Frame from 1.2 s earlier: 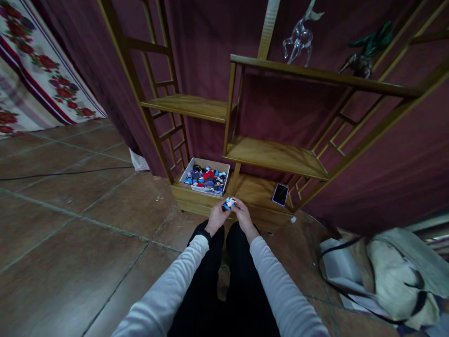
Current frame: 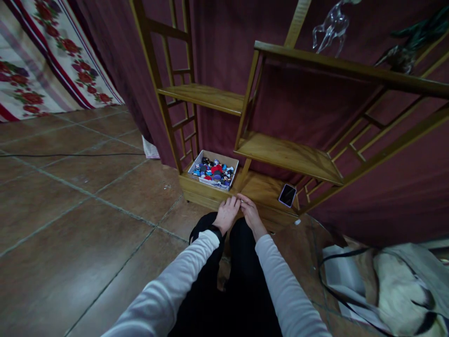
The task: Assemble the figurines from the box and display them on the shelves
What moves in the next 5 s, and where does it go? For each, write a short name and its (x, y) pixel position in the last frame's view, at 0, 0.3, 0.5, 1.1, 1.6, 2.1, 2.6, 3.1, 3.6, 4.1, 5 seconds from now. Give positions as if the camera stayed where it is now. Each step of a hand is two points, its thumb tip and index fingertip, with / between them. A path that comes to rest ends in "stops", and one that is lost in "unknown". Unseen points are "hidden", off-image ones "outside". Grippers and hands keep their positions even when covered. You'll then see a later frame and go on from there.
blue and white figurine on blue base: hidden hidden (238, 202) (241, 202) (276, 169) (301, 134) (257, 152) (251, 148) (245, 145) stops
left hand: (235, 208)/(241, 202) (235, 209)/(242, 203) (235, 209)/(240, 201) (248, 209)/(242, 202) (290, 178)/(282, 168) (318, 143)/(306, 130) (264, 158)/(257, 149) (230, 164)/(226, 162) (228, 172)/(225, 170) (217, 170)/(215, 169) (180, 159)/(176, 156)
right hand: (241, 203)/(239, 196) (242, 204)/(240, 197) (244, 201)/(241, 196) (241, 203)/(242, 198) (282, 170)/(280, 162) (313, 133)/(310, 124) (261, 151)/(261, 146) unknown

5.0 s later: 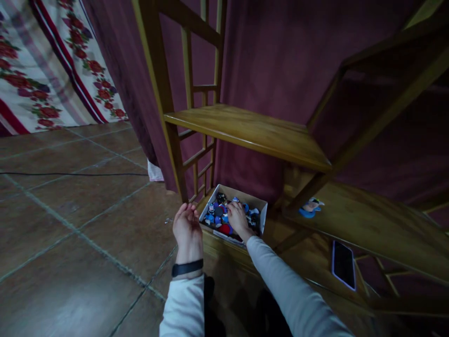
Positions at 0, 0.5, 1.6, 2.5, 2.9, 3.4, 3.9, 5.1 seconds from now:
left hand: (193, 210)/(187, 206) (184, 209)/(178, 205) (228, 211)/(229, 210) (233, 224)/(239, 219) (226, 218)/(230, 215) (249, 209)/(251, 206) (250, 208)/(249, 204) (255, 230)/(251, 225)
right hand: (229, 211)/(224, 208) (211, 221)/(208, 214) (257, 226)/(256, 225) (264, 219)/(264, 220) (263, 219)/(263, 219) (266, 218)/(265, 217) (267, 218)/(266, 218) (257, 225)/(256, 217)

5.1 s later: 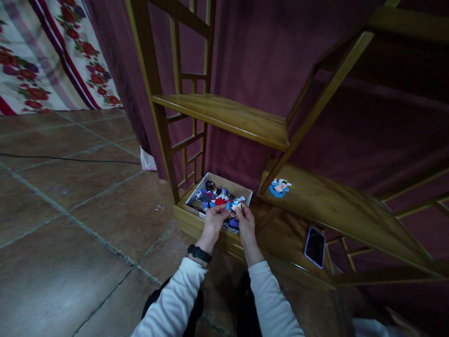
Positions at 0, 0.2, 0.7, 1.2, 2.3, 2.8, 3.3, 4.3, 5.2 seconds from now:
small white and blue figurine: (237, 203) (237, 203) (236, 205) (236, 206) (236, 210) (235, 213) (233, 212) (239, 263) (240, 267)
round blue figurine base: (229, 206) (229, 206) (229, 206) (229, 207) (230, 213) (230, 217) (232, 218) (239, 273) (238, 276)
left hand: (234, 211)/(231, 207) (234, 211)/(231, 207) (232, 210)/(229, 207) (230, 209)/(228, 208) (231, 213)/(228, 212) (231, 214)/(229, 214) (231, 217)/(229, 215) (245, 268)/(239, 262) (245, 272)/(238, 269)
right hand: (238, 208)/(238, 202) (237, 208)/(237, 201) (236, 208)/(235, 202) (236, 209)/(234, 203) (236, 213)/(233, 207) (235, 215)/(232, 209) (238, 216)/(239, 207) (245, 266)/(242, 258) (244, 270)/(242, 262)

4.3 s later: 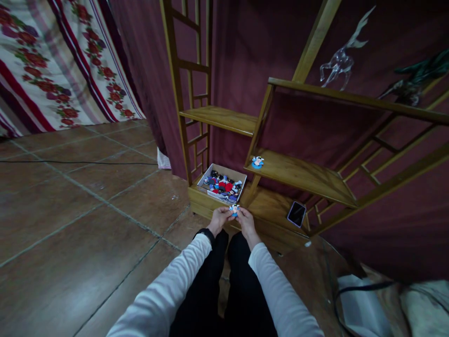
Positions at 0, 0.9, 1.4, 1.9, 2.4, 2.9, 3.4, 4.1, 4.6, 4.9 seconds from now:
round blue figurine base: (234, 215) (233, 217) (234, 214) (234, 215) (236, 213) (236, 213) (236, 212) (236, 212) (234, 208) (234, 206)

